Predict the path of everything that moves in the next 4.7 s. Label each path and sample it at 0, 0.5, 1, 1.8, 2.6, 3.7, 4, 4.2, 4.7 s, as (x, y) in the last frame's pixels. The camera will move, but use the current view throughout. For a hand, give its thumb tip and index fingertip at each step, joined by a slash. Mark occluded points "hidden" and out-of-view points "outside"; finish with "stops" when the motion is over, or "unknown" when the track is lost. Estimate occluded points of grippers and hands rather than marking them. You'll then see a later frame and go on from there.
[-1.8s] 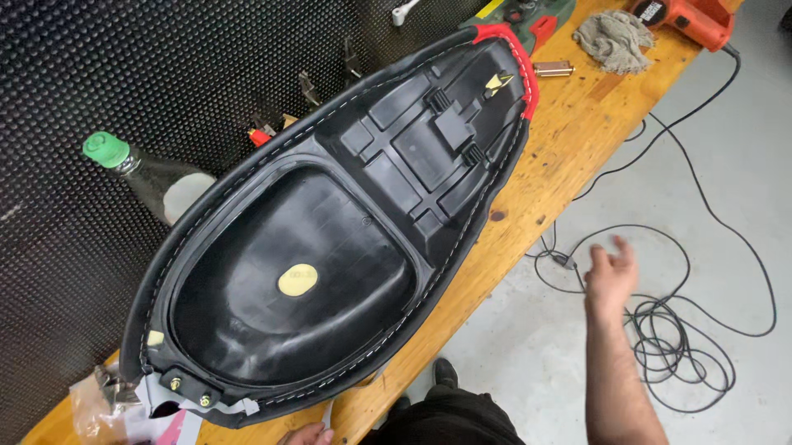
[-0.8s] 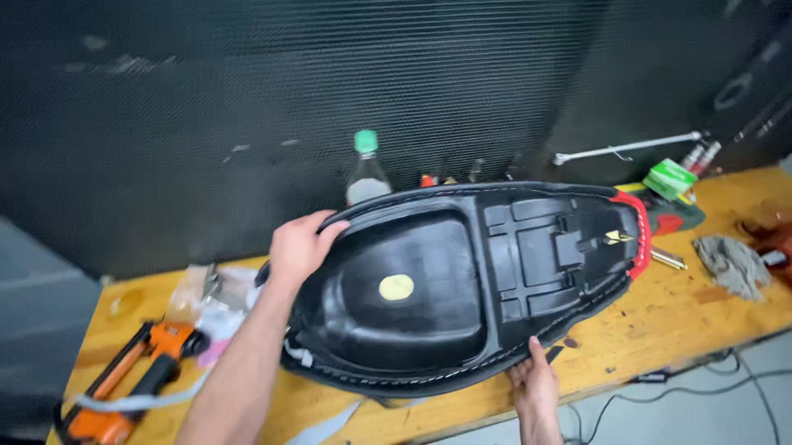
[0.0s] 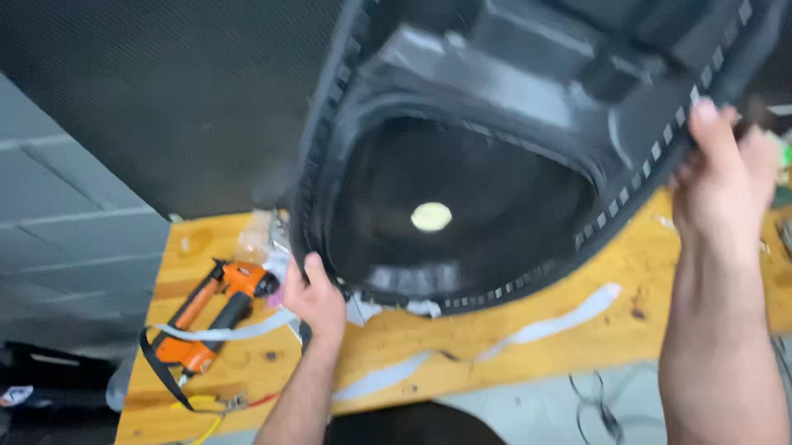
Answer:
black scooter seat with red trim: (495, 117) (458, 142) (408, 134) (413, 167) (355, 204) (341, 189) (342, 184) (338, 184) (319, 193)
small metal cutter blade: hidden hidden hidden hidden (498, 393) (458, 374) (453, 370) (446, 358) (444, 350)
left hand: (308, 256)/(310, 245) (296, 269)/(300, 259) (286, 288)/(288, 291) (317, 336)/(313, 356) (433, 347)/(432, 340) (438, 346)/(434, 337) (424, 343)/(430, 340) (418, 346)/(420, 347) (416, 343)/(418, 343)
right hand: (699, 106)/(720, 121) (646, 84)/(655, 97) (577, 59)/(592, 53) (605, 129)/(608, 166) (507, 377)/(476, 387) (462, 387)/(457, 384) (458, 383)/(456, 379) (451, 372)/(449, 367) (452, 368)/(447, 366)

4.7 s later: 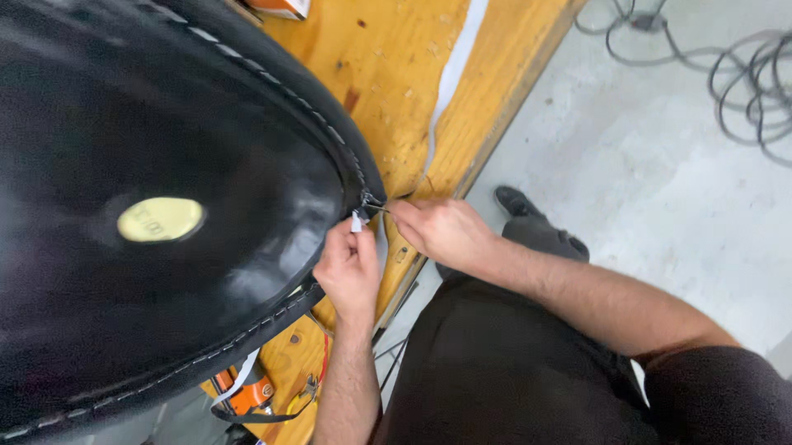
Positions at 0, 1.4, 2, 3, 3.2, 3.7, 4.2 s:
black scooter seat with red trim: (142, 210) (168, 218) (166, 217) (181, 218) (175, 216) (156, 212) (154, 218)
small metal cutter blade: (377, 209) (377, 208) (376, 210) (374, 216) (378, 214) (391, 207) (404, 201)
left hand: (356, 228)/(357, 226) (362, 231)/(365, 232) (355, 228)/(359, 230) (349, 228)/(347, 225) (354, 227)/(353, 225) (370, 218)/(353, 204) (373, 219)/(369, 205)
right hand: (399, 216)/(397, 216) (395, 215)/(397, 222) (392, 218)/(397, 223) (392, 225)/(392, 229) (395, 222)/(395, 226) (393, 216)/(398, 221) (414, 214)/(418, 214)

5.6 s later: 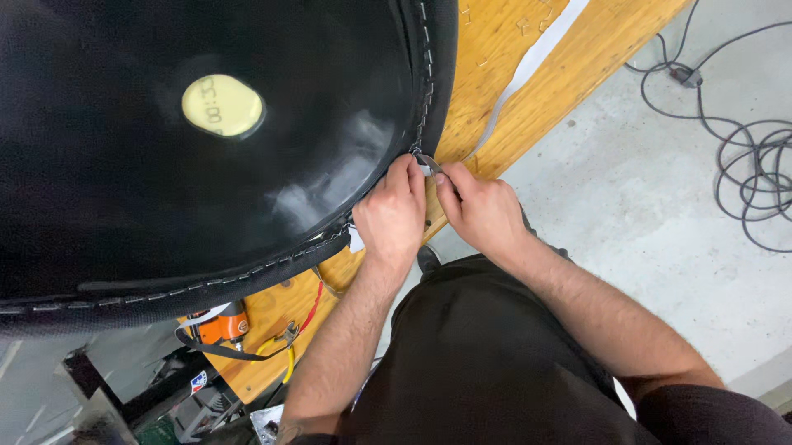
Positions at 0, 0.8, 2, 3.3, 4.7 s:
small metal cutter blade: (429, 164) (424, 165) (424, 167) (422, 165) (494, 165)
left hand: (405, 162)/(408, 163) (408, 165)/(409, 166) (408, 164)/(409, 163) (406, 166)/(407, 165) (467, 218)/(451, 227)
right hand: (443, 182)/(446, 180) (441, 180)/(442, 184) (437, 183)/(436, 182) (435, 182)/(433, 180) (501, 178)/(491, 182)

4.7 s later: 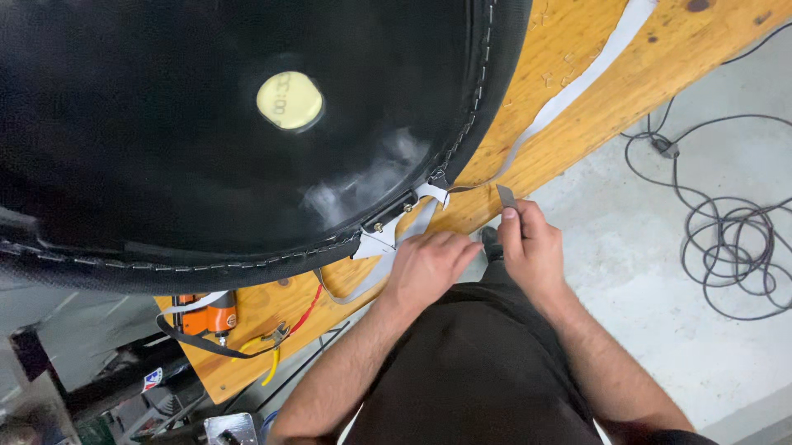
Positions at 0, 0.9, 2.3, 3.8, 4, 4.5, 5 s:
black scooter seat with red trim: (247, 87) (247, 87) outside outside outside outside outside
small metal cutter blade: (506, 198) (533, 116) (660, 95) (663, 79) (573, 116) (472, 142) (466, 149)
left hand: (477, 243)/(461, 249) (272, 288)/(274, 291) (346, 172)/(271, 99) outside outside outside outside
right hand: (511, 210)/(501, 213) (521, 132)/(519, 134) (639, 96)/(634, 137) (637, 88)/(658, 111) (561, 126)/(580, 152) (465, 152)/(486, 173) (462, 156)/(483, 188)

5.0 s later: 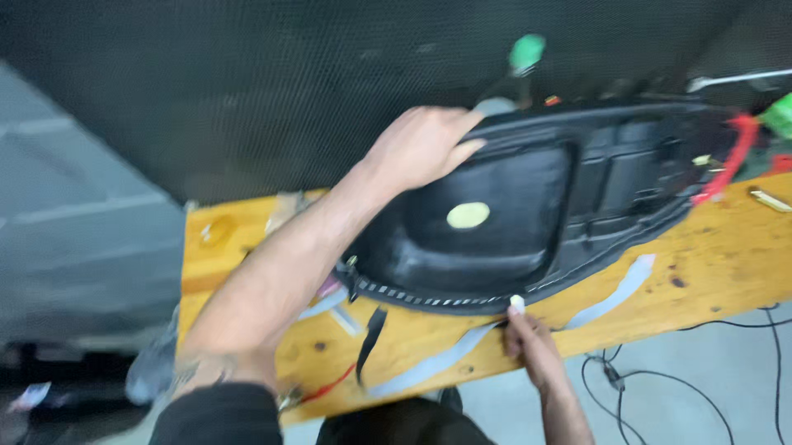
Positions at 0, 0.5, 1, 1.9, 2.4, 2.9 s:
black scooter seat with red trim: (538, 204) (548, 202) (515, 200) (509, 196) (502, 199) (502, 199)
small metal cutter blade: (517, 304) (530, 315) (539, 327) (492, 312) (405, 289) (354, 289)
left hand: (482, 147)/(471, 131) (329, 204)/(310, 174) (310, 249)/(312, 238) (351, 261)/(350, 261) (363, 314)/(340, 259) (339, 300)/(345, 279)
right hand: (513, 307)/(520, 339) (524, 315)/(508, 317) (529, 325)/(514, 330) (489, 318)/(492, 322) (399, 299)/(407, 310) (360, 290)/(375, 282)

